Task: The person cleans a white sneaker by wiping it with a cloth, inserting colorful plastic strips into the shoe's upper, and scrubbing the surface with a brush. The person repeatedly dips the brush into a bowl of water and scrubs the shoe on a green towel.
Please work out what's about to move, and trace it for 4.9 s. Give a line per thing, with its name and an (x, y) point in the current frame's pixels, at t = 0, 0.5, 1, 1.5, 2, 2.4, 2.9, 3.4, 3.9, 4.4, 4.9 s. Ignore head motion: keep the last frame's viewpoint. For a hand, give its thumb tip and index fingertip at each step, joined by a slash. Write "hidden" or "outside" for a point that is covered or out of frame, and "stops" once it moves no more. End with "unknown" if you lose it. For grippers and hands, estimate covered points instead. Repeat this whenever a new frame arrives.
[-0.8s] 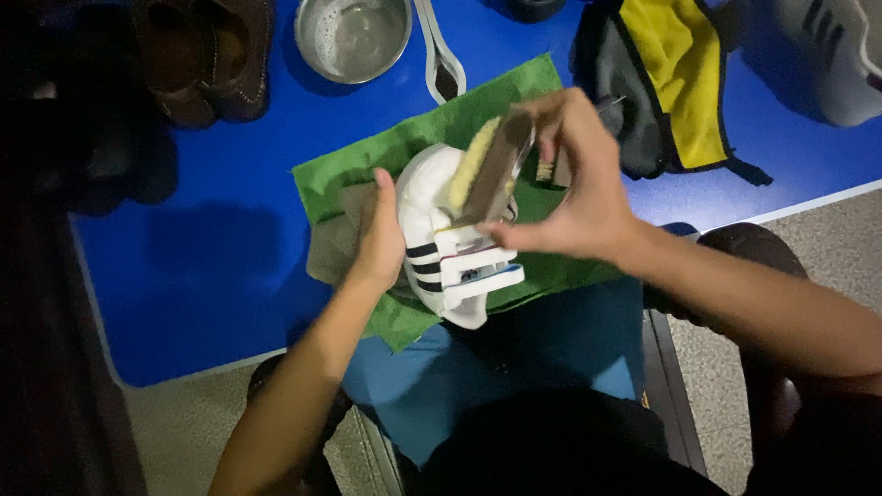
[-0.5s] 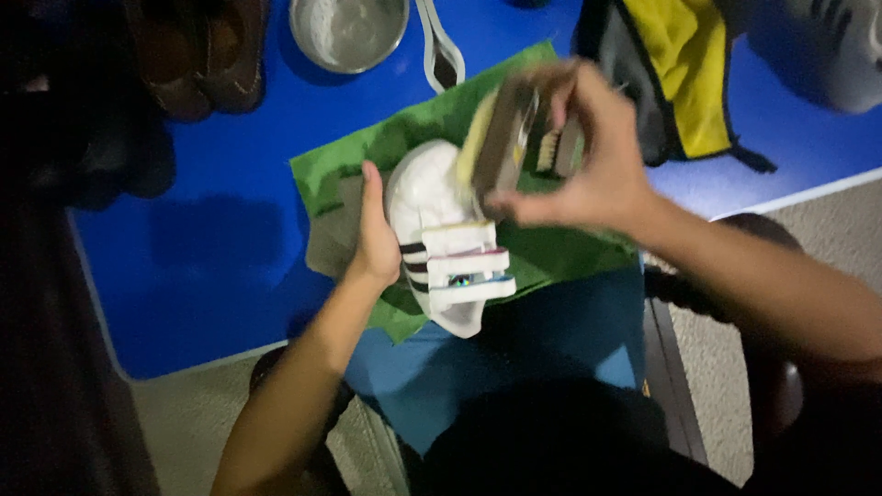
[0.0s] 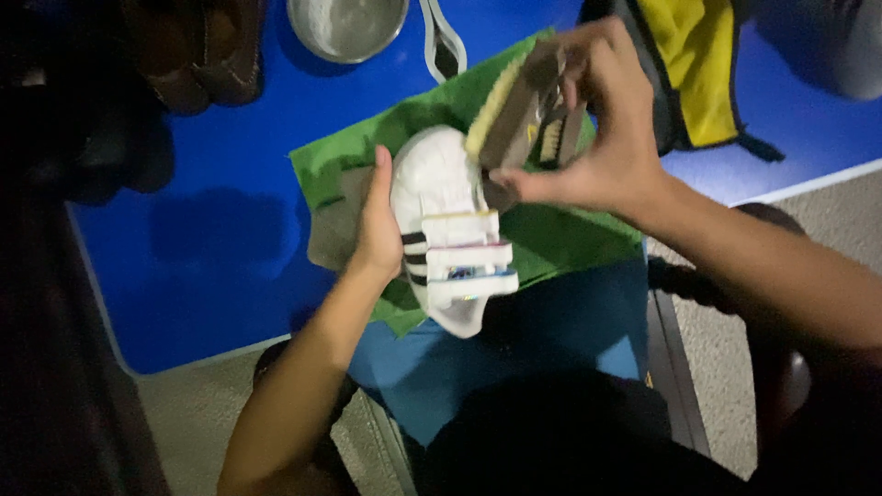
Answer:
white sneaker with black stripes and straps: (444, 231) (455, 238) (468, 234) (468, 232) (467, 235) (464, 236) (459, 238) (453, 229) (449, 235) (442, 250) (445, 246)
large wooden brush with yellow bristles: (514, 106) (513, 113) (515, 125) (512, 124) (510, 131) (499, 168) (488, 166) (490, 159) (506, 132) (502, 158) (501, 157)
left hand: (383, 154)/(439, 150) (386, 166)/(463, 165) (405, 179)/(453, 170) (422, 191)/(442, 205) (422, 195)/(435, 218) (428, 202)/(434, 202) (417, 194)/(420, 197) (402, 192)/(409, 185) (393, 189)/(402, 181) (407, 179)/(412, 208) (412, 176)/(417, 212)
right hand: (497, 191)/(572, 123) (497, 205)/(567, 133) (491, 199)/(568, 140) (493, 208)/(560, 144) (489, 219)/(548, 152) (487, 221)/(535, 122) (485, 221)/(543, 156) (491, 210)/(536, 124) (492, 200)/(563, 138) (495, 236)/(542, 180) (493, 226)/(548, 168)

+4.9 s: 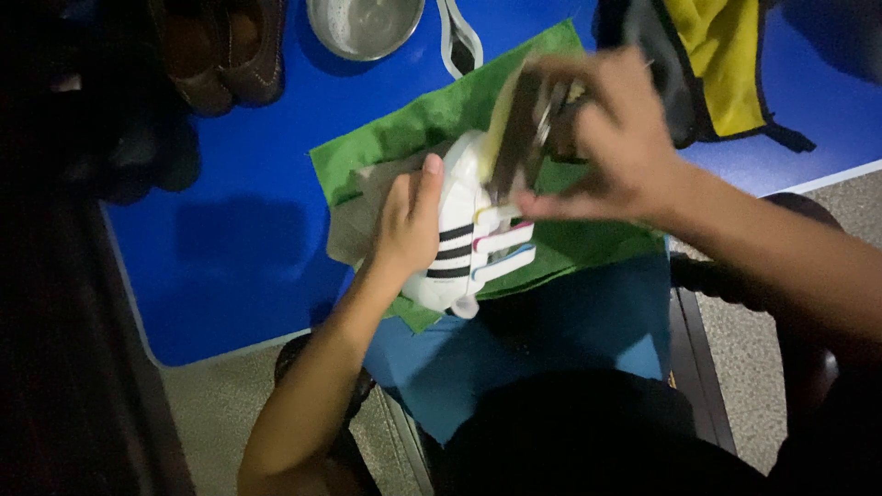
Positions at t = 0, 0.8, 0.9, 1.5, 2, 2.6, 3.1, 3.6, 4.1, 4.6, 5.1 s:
white sneaker with black stripes and straps: (462, 231) (471, 222) (467, 226) (476, 229) (463, 230) (462, 232) (467, 231) (459, 250) (452, 256) stops
large wooden brush with yellow bristles: (517, 135) (537, 87) (527, 115) (518, 144) (516, 154) (520, 133) (514, 132) (506, 144) (501, 169) (492, 166) (494, 150)
left hand: (427, 161)/(433, 199) (417, 161)/(443, 160) (409, 156)/(434, 150) (425, 162)/(473, 161) (429, 166)/(439, 201) (431, 155)/(445, 187) (431, 156)/(438, 207) (448, 151)/(451, 189) (461, 151)/(428, 173) (445, 142)/(451, 175) (440, 153)/(425, 202)
right hand: (509, 206)/(565, 144) (521, 176)/(592, 97) (517, 184)/(588, 110) (521, 208)/(568, 132) (512, 206)/(571, 138) (508, 199)/(560, 123) (502, 200)/(558, 135) (491, 197)/(547, 138) (507, 220)/(535, 151) (499, 211)/(526, 148) (488, 196)/(529, 133)

